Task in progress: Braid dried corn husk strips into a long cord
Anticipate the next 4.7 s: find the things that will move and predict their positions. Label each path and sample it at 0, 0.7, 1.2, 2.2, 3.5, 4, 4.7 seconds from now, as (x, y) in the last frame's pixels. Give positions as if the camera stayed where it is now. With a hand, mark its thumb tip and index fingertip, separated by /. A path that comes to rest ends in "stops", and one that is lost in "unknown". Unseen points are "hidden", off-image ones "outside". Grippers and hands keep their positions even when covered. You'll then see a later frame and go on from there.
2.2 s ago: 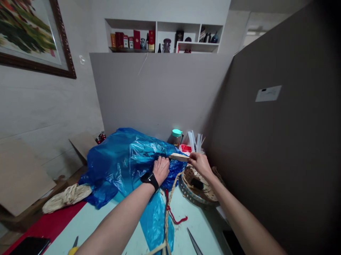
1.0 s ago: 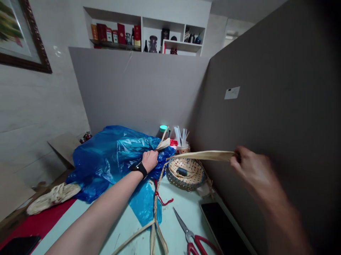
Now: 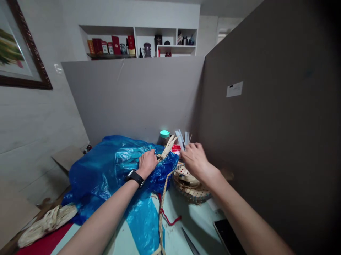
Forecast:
dried corn husk piece: (223, 174) (223, 174) (223, 174) (210, 197) hidden hidden hidden
dried corn husk piece: (168, 147) (157, 144) (161, 153) hidden hidden hidden hidden
left hand: (155, 155)/(155, 156) (156, 149)/(158, 152) (158, 151)/(160, 153) (163, 166)/(168, 165) (180, 185)/(178, 177) (179, 185)/(177, 181) (159, 172)/(160, 171)
right hand: (185, 157)/(182, 158) (159, 161)/(158, 158) unknown

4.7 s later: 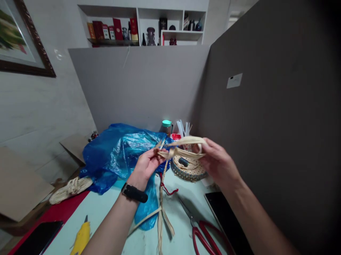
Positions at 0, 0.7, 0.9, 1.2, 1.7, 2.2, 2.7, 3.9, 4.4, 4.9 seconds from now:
dried corn husk piece: (189, 142) (186, 159) (181, 158) (179, 159) (180, 166) (184, 153) (192, 154) (177, 169) (174, 161) outside
bunch of corn husk strips: hidden (170, 155) (168, 155) (168, 153) (170, 153) (158, 152) (158, 154) (164, 154) hidden hidden
left hand: (161, 152)/(162, 151) (184, 159)/(181, 155) (181, 160)/(178, 156) (178, 159)/(174, 161) (179, 161)/(177, 160) (165, 157)/(161, 156) (163, 156)/(162, 154) (178, 163)/(173, 163) unknown
right hand: (197, 146)/(194, 149) (181, 155)/(182, 155) (181, 155)/(180, 157) (179, 156)/(178, 158) (177, 159)/(177, 162) (189, 153)/(187, 156) (192, 150)/(191, 153) (174, 162)/(177, 166) (174, 163)/(176, 166) (327, 149)/(326, 158)

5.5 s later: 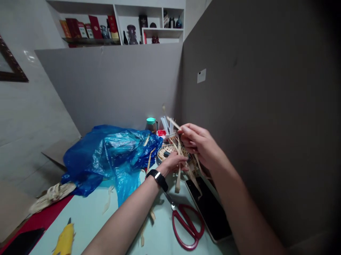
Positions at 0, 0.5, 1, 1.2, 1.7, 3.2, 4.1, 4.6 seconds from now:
braided corn husk cord: (149, 163) (149, 163) (149, 163) (149, 163) (149, 163) (137, 179) stops
dried corn husk piece: (178, 127) (180, 143) (172, 154) (170, 164) (172, 176) (156, 194) stops
left hand: (189, 156)/(189, 155) (179, 154)/(185, 160) (169, 190)/(174, 205) (172, 204)/(178, 220) (146, 200)/(149, 208) (144, 193)/(143, 198) (146, 196)/(148, 198) (144, 196)/(149, 196)
right hand: (182, 128)/(183, 135) (178, 131)/(181, 135) (168, 138)/(173, 141) (166, 143)/(170, 147) (165, 155)/(169, 158) (147, 201)/(150, 210) (150, 201)/(152, 210) (151, 204)/(153, 211)

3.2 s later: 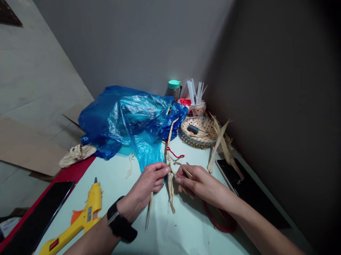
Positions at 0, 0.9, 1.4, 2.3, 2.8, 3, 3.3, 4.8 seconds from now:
dried corn husk piece: (186, 172) (189, 172) (188, 173) (193, 166) (187, 169) (186, 169) (183, 172) (185, 171)
left hand: (172, 168)/(169, 172) (173, 171)/(174, 172) (171, 171)/(175, 171) (173, 172)/(172, 170) (170, 169)/(173, 172) (170, 168)/(173, 172) (171, 166)/(171, 172) (171, 177)/(171, 185)
right hand: (176, 178)/(179, 187) (178, 177)/(181, 187) (179, 181)/(182, 188) (179, 171)/(182, 181) (174, 174)/(177, 179) (172, 178)/(174, 183) (170, 180)/(172, 188) (171, 174)/(175, 187)

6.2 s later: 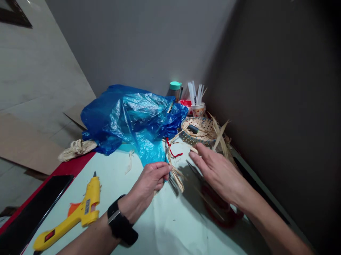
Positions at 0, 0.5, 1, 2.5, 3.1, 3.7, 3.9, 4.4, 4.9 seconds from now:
dried corn husk piece: (194, 151) (173, 167) (179, 170) (184, 172) (184, 171) (184, 171) (180, 169) (180, 168) (184, 171)
right hand: (191, 154)/(194, 163) (179, 172)/(183, 181) (185, 178)/(189, 185) (189, 189)/(188, 191) (185, 188)/(185, 188) (186, 188)/(185, 190) (185, 184)/(187, 188) (189, 184)/(190, 188) (187, 189)/(187, 195)

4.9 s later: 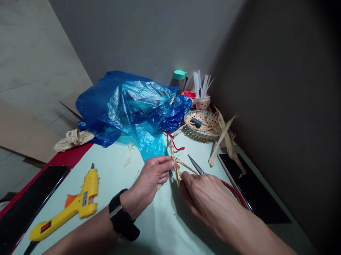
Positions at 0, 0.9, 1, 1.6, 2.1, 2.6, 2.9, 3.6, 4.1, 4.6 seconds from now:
braided corn husk cord: (172, 147) (168, 152) (168, 151) (166, 151) (165, 152) (166, 151) (167, 151) (167, 154) stops
dried corn husk piece: (186, 166) (172, 171) (172, 172) (194, 227) (215, 234) (207, 233) (201, 228) (199, 231) (205, 238) (211, 237)
left hand: (179, 162)/(177, 165) (174, 169)/(173, 174) (173, 169)/(171, 175) (169, 169)/(172, 170) (163, 169)/(163, 173) (162, 171)/(164, 179) (172, 188)/(175, 183) (171, 170)/(172, 169) (167, 169)/(166, 171) (167, 169)/(166, 173)
right hand: (189, 185)/(189, 190) (178, 190)/(170, 182) (176, 192)/(167, 179) (163, 166)/(163, 172) (168, 172)/(170, 178) (165, 168)/(169, 181) (166, 168)/(162, 171) (168, 172)/(165, 171) (174, 172)/(170, 175) (172, 171)/(174, 182)

